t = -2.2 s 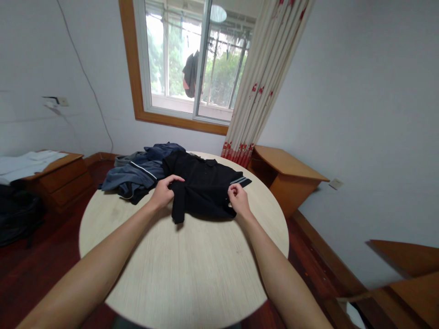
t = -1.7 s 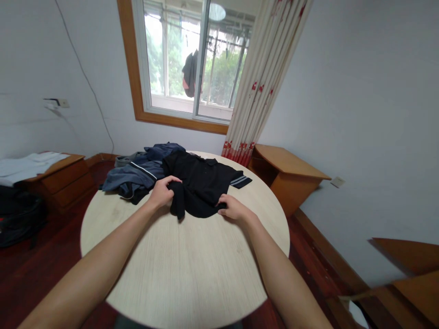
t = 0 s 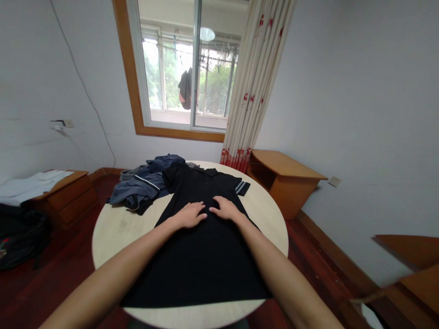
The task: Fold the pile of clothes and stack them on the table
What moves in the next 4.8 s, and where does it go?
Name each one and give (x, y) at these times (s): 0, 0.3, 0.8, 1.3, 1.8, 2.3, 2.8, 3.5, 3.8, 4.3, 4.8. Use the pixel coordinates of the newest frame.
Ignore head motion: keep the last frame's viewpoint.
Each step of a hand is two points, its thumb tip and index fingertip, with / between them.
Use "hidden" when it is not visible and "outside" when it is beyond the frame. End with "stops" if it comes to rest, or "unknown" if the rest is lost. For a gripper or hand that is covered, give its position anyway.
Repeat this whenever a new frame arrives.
black polo shirt with striped sleeve: (202, 230) (203, 233) (205, 235) (208, 248) (211, 234) (212, 234) (211, 221) (209, 219) (208, 220) (212, 229) (213, 237)
left hand: (209, 217)/(209, 209) (198, 210)/(194, 200) (184, 209)/(179, 200) (187, 221)/(182, 210) (182, 188)/(183, 184) (174, 184)/(171, 178) (203, 186)/(200, 180) (201, 178)/(198, 173) (206, 188)/(203, 183) (199, 203)/(197, 195) (192, 228)/(193, 215)
right hand: (210, 211)/(211, 201) (219, 206)/(223, 199) (234, 207)/(239, 200) (241, 217)/(246, 209) (244, 194)/(243, 190) (250, 191)/(254, 194) (218, 185)/(222, 181) (221, 175)/(226, 173) (212, 183)/(215, 180) (232, 192)/(235, 189) (250, 209)/(252, 204)

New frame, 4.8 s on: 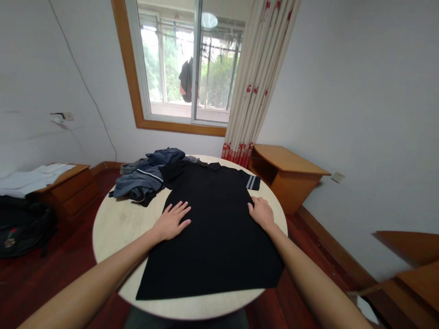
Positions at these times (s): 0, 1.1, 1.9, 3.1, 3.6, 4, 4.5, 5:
black polo shirt with striped sleeve: (211, 230) (212, 231) (208, 220) stops
left hand: (191, 221)/(192, 208) (193, 221)/(192, 211) (184, 176)/(183, 173) (191, 167)/(185, 169) (189, 163)/(186, 164) (190, 163)/(187, 159) (195, 171)/(190, 165) (193, 172)/(187, 166)
right hand: (249, 203)/(251, 198) (254, 203)/(258, 201) (224, 181)/(228, 179) (220, 184)/(221, 181) stops

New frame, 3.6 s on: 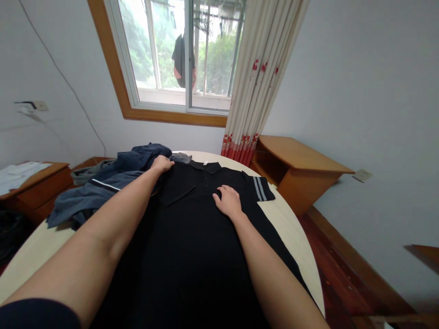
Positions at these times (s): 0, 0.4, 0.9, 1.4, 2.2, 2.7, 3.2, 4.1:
left hand: (175, 163)/(171, 164) (174, 163)/(171, 158) (182, 175)/(176, 166) (180, 176)/(173, 168) (192, 193)/(190, 184) (195, 200)/(195, 192) (195, 201)/(195, 192) unknown
right hand: (214, 194)/(217, 189) (214, 194)/(216, 188) (214, 194)/(217, 188) (214, 195)/(216, 189) (262, 195)/(267, 190) (249, 183)/(247, 178) (243, 195)/(234, 193) (233, 170)/(232, 172)

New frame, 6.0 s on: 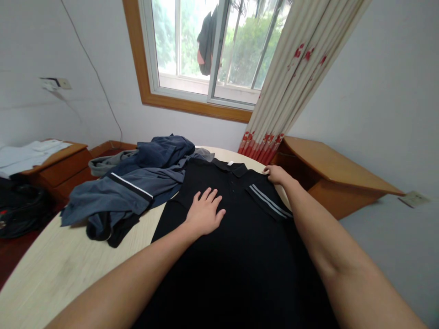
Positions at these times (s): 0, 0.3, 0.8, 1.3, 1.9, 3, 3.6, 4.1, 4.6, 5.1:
black polo shirt with striped sleeve: (229, 243) (226, 254) (226, 250) (223, 256) (222, 258) (222, 255) (226, 280) (218, 299) (228, 312) (240, 317)
left hand: (224, 211)/(222, 198) (224, 211)/(222, 198) (224, 211)/(222, 198) (224, 211)/(222, 198) (224, 211)/(221, 198) (224, 211)/(222, 198) (214, 221)/(213, 204) (172, 258)/(164, 229) (154, 318)/(146, 272) outside/(175, 280)
right hand: (270, 178)/(264, 173) (257, 188)/(259, 180) (254, 181)/(260, 175) (247, 191)/(252, 191) (257, 183)/(256, 185) (257, 181)/(263, 173) (252, 219)/(253, 204) (239, 238)/(245, 218) (244, 246)/(245, 229) (245, 247)/(245, 230)

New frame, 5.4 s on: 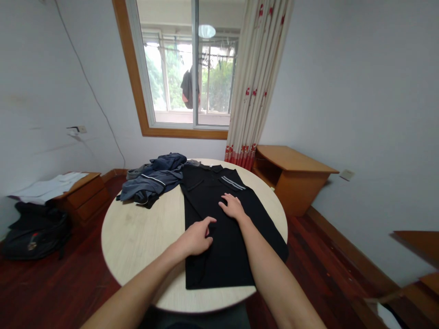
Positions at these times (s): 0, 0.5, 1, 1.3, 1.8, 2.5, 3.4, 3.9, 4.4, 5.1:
black polo shirt with striped sleeve: (225, 227) (227, 229) (228, 225) (230, 222) (228, 216) (228, 212) (230, 215) (228, 215) (228, 216) (228, 219)
left hand: (210, 240)/(216, 222) (187, 186)/(182, 191) (187, 184)/(185, 184) (199, 177)/(198, 174) (213, 180)/(212, 181) (208, 176)/(205, 171) (199, 222)/(204, 213) (201, 260)/(197, 228) (188, 257)/(196, 253) (198, 259)/(192, 265)
right hand: (220, 203)/(221, 197) (202, 210)/(199, 204) (197, 223)/(191, 210) (200, 222)/(193, 215) (208, 221)/(204, 218) (206, 212)/(203, 210) (206, 230)/(202, 226) (203, 230)/(205, 227) (210, 236)/(209, 234) (213, 244)/(212, 249)

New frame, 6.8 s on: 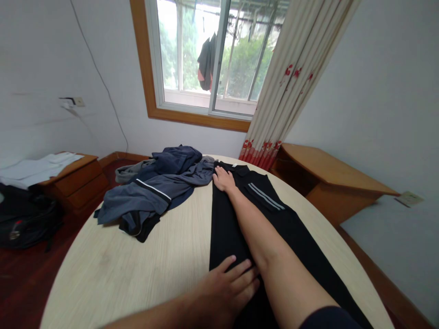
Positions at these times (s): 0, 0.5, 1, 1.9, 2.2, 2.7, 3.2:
black polo shirt with striped sleeve: (264, 247) (274, 280) (265, 258) (248, 240) (246, 236) (247, 241) (262, 292)
left hand: outside/(263, 285) outside/(266, 289) outside/(265, 288) (250, 308)/(260, 286) (251, 301)/(258, 287) (252, 315)/(260, 286) outside/(267, 299)

